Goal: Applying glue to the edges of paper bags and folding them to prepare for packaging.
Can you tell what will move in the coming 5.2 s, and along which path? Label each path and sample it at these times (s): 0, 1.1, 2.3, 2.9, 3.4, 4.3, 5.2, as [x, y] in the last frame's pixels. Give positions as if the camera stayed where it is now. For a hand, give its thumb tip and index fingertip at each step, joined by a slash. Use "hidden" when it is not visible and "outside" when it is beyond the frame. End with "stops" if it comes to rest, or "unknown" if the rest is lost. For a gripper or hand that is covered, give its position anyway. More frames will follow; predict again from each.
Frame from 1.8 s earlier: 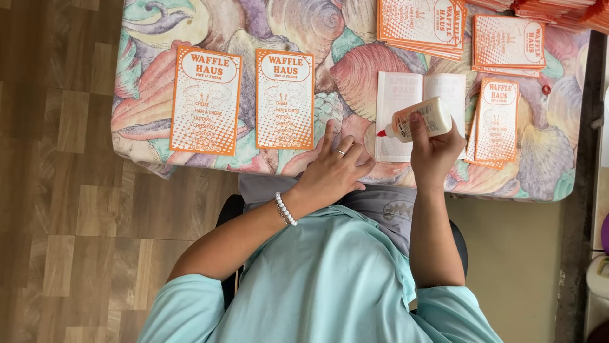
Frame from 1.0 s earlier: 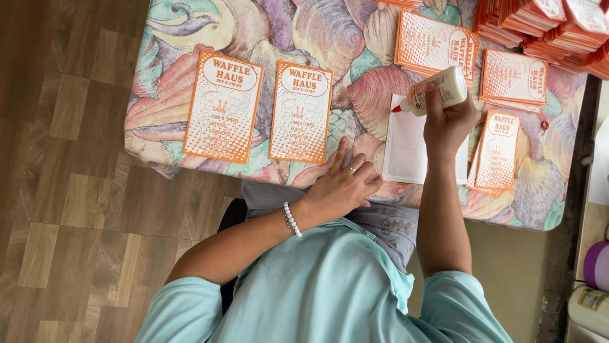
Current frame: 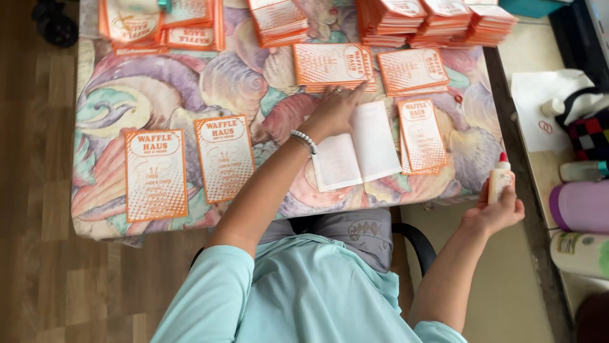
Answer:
orange and white Waffle Haus paper bag: [355, 147] [324, 206] [350, 213] [347, 221] [347, 214] [346, 208] [334, 195]
left hand: [350, 129]/[367, 83] [278, 179]/[255, 150] [333, 189]/[334, 184] [328, 196]/[326, 197] [323, 193]/[323, 195] [340, 208]/[317, 161] [301, 179]/[288, 165]
right hand: [513, 187]/[517, 199] [358, 192]/[376, 136] [364, 207]/[425, 144] [374, 192]/[432, 148] [372, 187]/[427, 140] [378, 183]/[444, 140] [412, 186]/[458, 149]

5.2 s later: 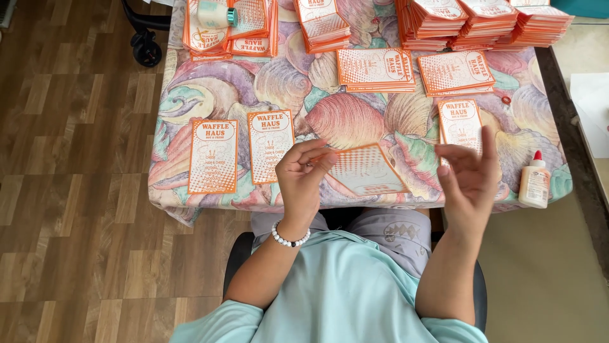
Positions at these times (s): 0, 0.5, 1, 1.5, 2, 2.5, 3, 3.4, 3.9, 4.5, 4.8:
orange and white Waffle Haus paper bag: [365, 171] [383, 168] [393, 178] [397, 183] [396, 183] [395, 183] [393, 184] [393, 184] [375, 170] [371, 181] [379, 184]
left hand: [335, 156]/[325, 143] [336, 150]/[329, 133] [346, 154]/[343, 151] [348, 158]/[346, 155] [349, 157]/[347, 158] [345, 158]/[344, 157] [341, 160]/[340, 159] [340, 160]/[339, 160] [332, 155]/[333, 155] stops
right hand: [443, 167]/[488, 128] [415, 175]/[440, 148] [436, 167]/[471, 139] [440, 169]/[472, 140] [443, 168]/[494, 136] [440, 169]/[499, 128] [442, 169]/[496, 132] [445, 163]/[493, 130] [427, 153]/[528, 130] [396, 164]/[431, 116] [405, 186]/[469, 121]

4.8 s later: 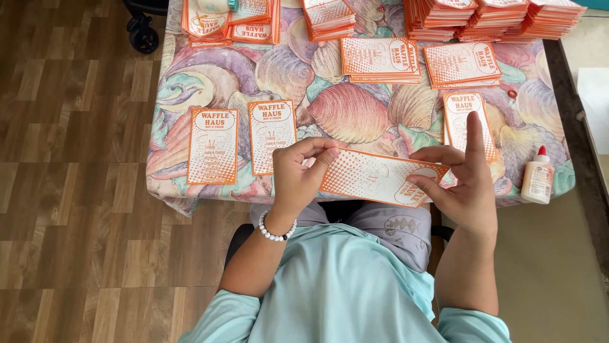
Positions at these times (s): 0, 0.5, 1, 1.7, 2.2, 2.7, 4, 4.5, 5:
orange and white Waffle Haus paper bag: [382, 177] [382, 182] [382, 175] [371, 173] [395, 145] [472, 139] [462, 125] stops
orange and white Waffle Haus paper bag: [273, 136] [273, 136] [273, 136] [273, 136] [273, 136] [273, 136] [287, 141] [369, 117] [362, 137]
left hand: [337, 146]/[338, 146] [334, 151]/[334, 151] [362, 155]/[355, 125] [351, 153]/[347, 129] [339, 140]/[339, 118] [361, 149]/[358, 129] [303, 161]/[311, 141] [372, 147]/[368, 124] [328, 173]/[332, 166]
right hand: [408, 179]/[477, 113] [420, 161]/[481, 107] [412, 160]/[471, 104] [404, 155]/[463, 108] [501, 159]/[519, 141] [459, 153]/[475, 158] unknown

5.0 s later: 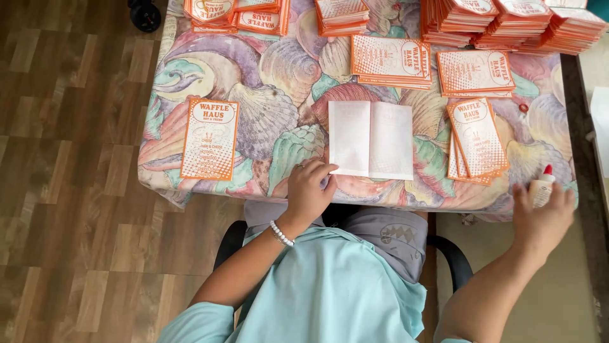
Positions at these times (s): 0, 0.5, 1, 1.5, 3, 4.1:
white glue bottle with red tip: [541, 190] [547, 195] [407, 156] [380, 163] [351, 164] [405, 163]
orange and white Waffle Haus paper bag: [370, 140] [367, 140] [361, 139] stops
left hand: [332, 174]/[337, 168] [319, 179]/[330, 170] [321, 193]/[326, 174] [320, 193]/[325, 179] [321, 193]/[326, 185] [320, 194]/[326, 186]
right hand: [517, 185]/[556, 181] [548, 197]/[554, 202] [434, 139]/[407, 135] [361, 166]/[377, 152] [333, 170]/[345, 161] [385, 160]/[400, 152]

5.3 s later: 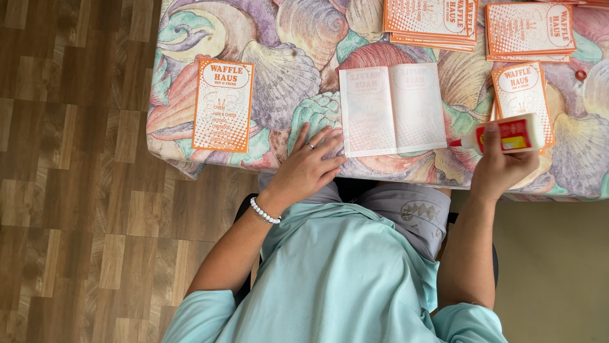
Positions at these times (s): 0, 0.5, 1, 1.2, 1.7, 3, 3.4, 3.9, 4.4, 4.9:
white glue bottle with red tip: [504, 135] [380, 129] [335, 122] [325, 111] [301, 75] outside [559, 136] [565, 168] outside outside
orange and white Waffle Haus paper bag: [392, 110] [389, 110] [386, 107] [384, 106] [381, 105] [376, 107] [390, 116] [375, 112] [398, 165] [399, 136]
left hand: [338, 168]/[342, 163] [342, 171]/[346, 161] [341, 169]/[345, 160] [339, 168]/[342, 161] [340, 166]/[342, 160] [343, 153]/[343, 152] [396, 89]/[425, 39] [349, 92]/[368, 52] [344, 136]/[357, 127] [338, 133]/[358, 123]
right hand: [492, 121]/[499, 133] [383, 128]/[399, 121] [365, 123]/[382, 110] [362, 116]/[380, 103] [361, 91]/[379, 79] [466, 45]/[463, 49] [519, 153]/[531, 148] [475, 159]/[505, 162] [516, 161]/[496, 130] [428, 131]/[456, 103]

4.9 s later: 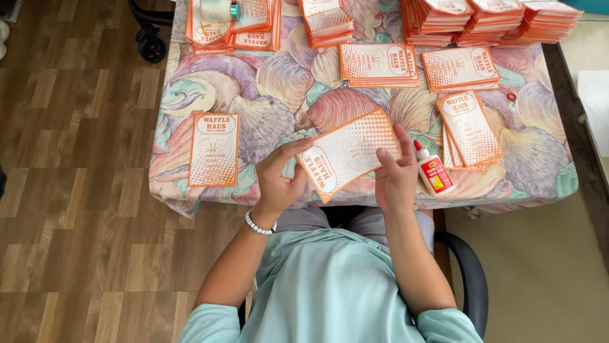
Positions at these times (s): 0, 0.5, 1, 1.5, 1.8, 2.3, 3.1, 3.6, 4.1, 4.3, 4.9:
orange and white Waffle Haus paper bag: [349, 154] [362, 178] [370, 187] [369, 186] [369, 187] [375, 190] [360, 185] [372, 160] [383, 173] [381, 178] [378, 179]
left hand: [299, 157]/[310, 146] [358, 153]/[354, 138] [353, 161]/[351, 152] [350, 165]/[347, 159] [376, 183]/[359, 134] [356, 172]/[340, 126] [339, 171]/[321, 128] [315, 153]/[314, 131] [345, 147]/[346, 145] [343, 153]/[343, 151] [332, 153]/[334, 149]
right hand: [378, 151]/[398, 127] [382, 168]/[433, 117] [399, 168]/[451, 124] [401, 168]/[456, 124] [395, 170]/[455, 124] [400, 172]/[465, 124] [392, 168]/[458, 108] [414, 166]/[454, 130] [426, 163]/[468, 125] [427, 165]/[475, 127] [438, 162]/[491, 124]

